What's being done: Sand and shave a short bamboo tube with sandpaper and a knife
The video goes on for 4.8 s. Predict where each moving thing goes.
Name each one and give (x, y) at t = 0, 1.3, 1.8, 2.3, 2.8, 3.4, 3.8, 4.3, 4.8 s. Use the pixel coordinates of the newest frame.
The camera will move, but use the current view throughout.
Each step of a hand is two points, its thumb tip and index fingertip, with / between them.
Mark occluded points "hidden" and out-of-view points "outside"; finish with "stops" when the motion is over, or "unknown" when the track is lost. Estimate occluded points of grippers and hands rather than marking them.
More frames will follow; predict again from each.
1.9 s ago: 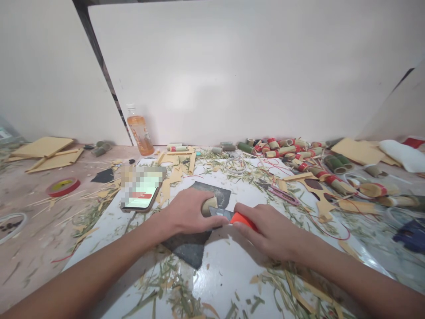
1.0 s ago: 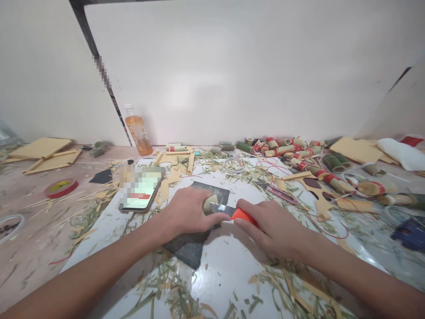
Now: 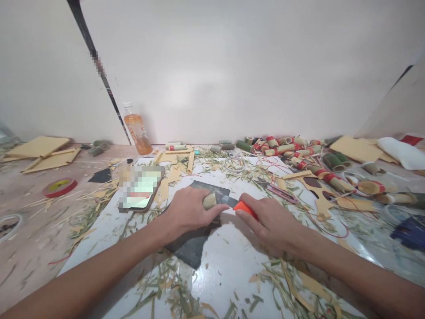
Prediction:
orange-handled knife: (240, 206) (241, 200) (236, 214) (240, 208) (236, 217) (238, 210) (242, 200) (237, 214) (241, 198)
left hand: (228, 206)/(202, 210) (227, 204)/(204, 207) (228, 215)/(203, 211) (228, 210)/(205, 209) (228, 219)/(202, 212) (230, 211)/(203, 209) (230, 206)/(206, 208) (228, 215)/(203, 211) (228, 206)/(202, 206)
right hand: (237, 210)/(246, 216) (239, 202)/(249, 212) (232, 218)/(243, 224) (236, 211)/(246, 218) (232, 221)/(244, 227) (236, 215)/(245, 218) (240, 202)/(250, 212) (233, 219)/(244, 225) (239, 201)/(249, 211)

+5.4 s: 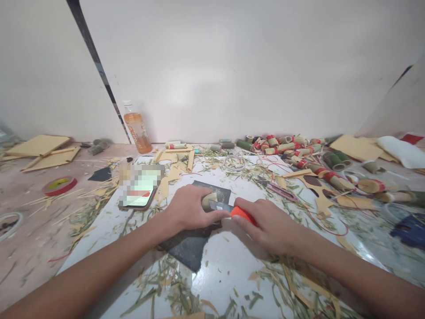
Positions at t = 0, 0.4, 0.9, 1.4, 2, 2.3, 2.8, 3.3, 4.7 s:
short bamboo tube: (209, 201) (208, 198) (207, 191) (211, 195) (214, 197) (213, 201) (213, 195) (214, 189) (208, 198)
orange-handled knife: (236, 212) (238, 205) (244, 192) (236, 209) (238, 209) (259, 177) (236, 203) (234, 204) (238, 208)
left hand: (228, 212)/(204, 209) (230, 205)/(201, 205) (214, 187)/(213, 193) (224, 206)/(219, 198) (229, 212)/(227, 202) (225, 207)/(228, 199) (225, 201)/(221, 196) (226, 202)/(222, 193) (221, 206)/(215, 204)
right hand: (232, 215)/(243, 222) (236, 206)/(246, 215) (239, 195)/(245, 200) (233, 210)/(241, 218) (232, 215)/(242, 219) (253, 180)/(260, 188) (232, 206)/(239, 213) (232, 208)/(234, 213) (234, 211)/(243, 213)

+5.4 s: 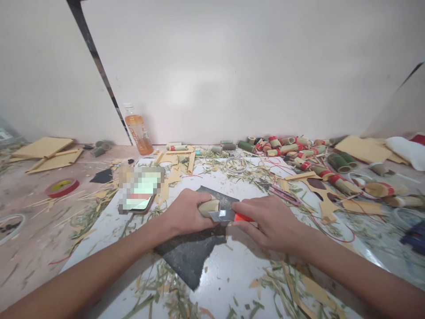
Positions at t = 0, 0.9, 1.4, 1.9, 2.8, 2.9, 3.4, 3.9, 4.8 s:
short bamboo tube: (209, 208) (208, 206) (208, 203) (204, 201) (206, 204) (205, 211) (208, 208) (208, 206) (207, 197)
orange-handled knife: (238, 217) (237, 217) (242, 208) (248, 192) (238, 208) (260, 178) (236, 217) (238, 213) (235, 202)
left hand: (219, 219)/(206, 217) (219, 218)/(210, 214) (221, 214)/(209, 213) (219, 210)/(204, 205) (218, 219)/(206, 216) (218, 219)/(207, 215) (218, 220)/(206, 215) (218, 215)/(205, 214) (220, 205)/(211, 204)
right hand: (233, 222)/(243, 223) (231, 221)/(241, 223) (234, 214)/(245, 214) (243, 194)/(249, 198) (238, 205)/(248, 207) (252, 184)/(260, 189) (229, 222)/(242, 224) (232, 217)/(245, 216) (226, 206)/(237, 208)

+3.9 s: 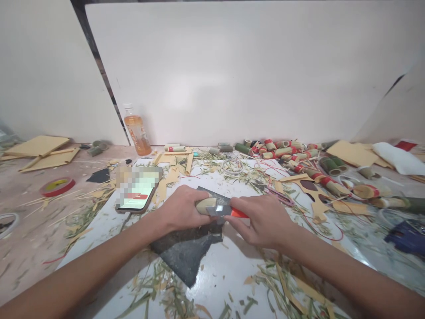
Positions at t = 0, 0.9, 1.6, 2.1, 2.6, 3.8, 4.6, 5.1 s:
short bamboo tube: (205, 206) (204, 197) (206, 196) (205, 199) (208, 205) (201, 196) (200, 204) (200, 209)
orange-handled knife: (234, 212) (231, 201) (233, 197) (240, 195) (233, 211) (225, 208) (226, 215) (226, 220)
left hand: (214, 214)/(202, 213) (217, 204)/(208, 203) (217, 201)/(205, 202) (218, 205)/(205, 203) (217, 214)/(211, 210) (214, 207)/(212, 197) (216, 221)/(208, 209) (215, 230)/(205, 217)
right hand: (228, 216)/(240, 216) (223, 205)/(233, 208) (223, 201)/(234, 203) (233, 195)/(242, 202) (224, 214)/(235, 216) (224, 213)/(224, 207) (228, 219)/(228, 217) (226, 225)/(230, 222)

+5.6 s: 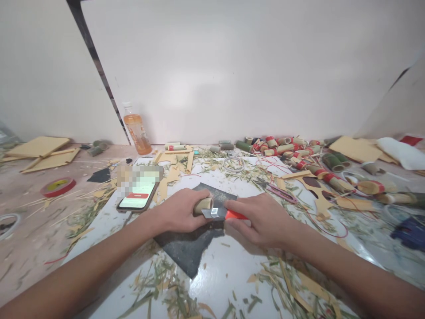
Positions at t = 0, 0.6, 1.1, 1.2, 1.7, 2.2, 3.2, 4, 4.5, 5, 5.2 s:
orange-handled knife: (228, 214) (227, 221) (228, 210) (230, 201) (226, 213) (228, 211) (228, 210) (230, 211) (230, 210) (232, 203) (236, 196)
left hand: (216, 219)/(206, 212) (219, 226)/(198, 215) (221, 214)/(196, 209) (217, 201)/(193, 204) (221, 223)/(200, 208) (220, 215)/(195, 208) (214, 209)/(210, 206) (223, 218)/(208, 206) (223, 213)/(204, 206) (222, 202)/(203, 204) (225, 204)/(202, 204)
right hand: (229, 220)/(233, 217) (228, 226)/(239, 230) (225, 214)/(234, 216) (228, 203)/(236, 207) (225, 219)/(233, 222) (225, 217)/(234, 220) (229, 215)/(230, 213) (231, 216)/(234, 216) (229, 215)/(234, 216) (230, 204)/(234, 206) (233, 201)/(234, 202)

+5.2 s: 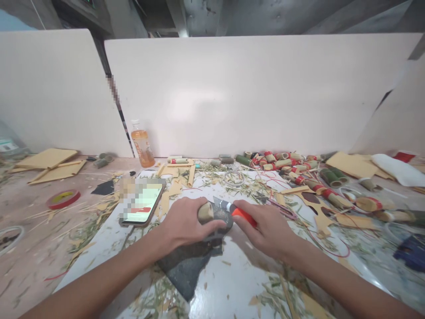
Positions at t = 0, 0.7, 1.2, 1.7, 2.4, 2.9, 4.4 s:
orange-handled knife: (237, 212) (237, 211) (231, 226) (231, 221) (231, 226) (232, 218) (232, 219)
left hand: (226, 220)/(204, 219) (226, 218)/(203, 220) (226, 229)/(203, 224) (226, 221)/(203, 220) (228, 232)/(203, 224) (226, 216)/(199, 217) (226, 219)/(202, 219)
right hand: (234, 216)/(235, 217) (235, 212)/(239, 216) (229, 233)/(230, 233) (229, 225)/(234, 229) (229, 232)/(232, 234) (230, 218)/(233, 223) (230, 224)/(234, 229)

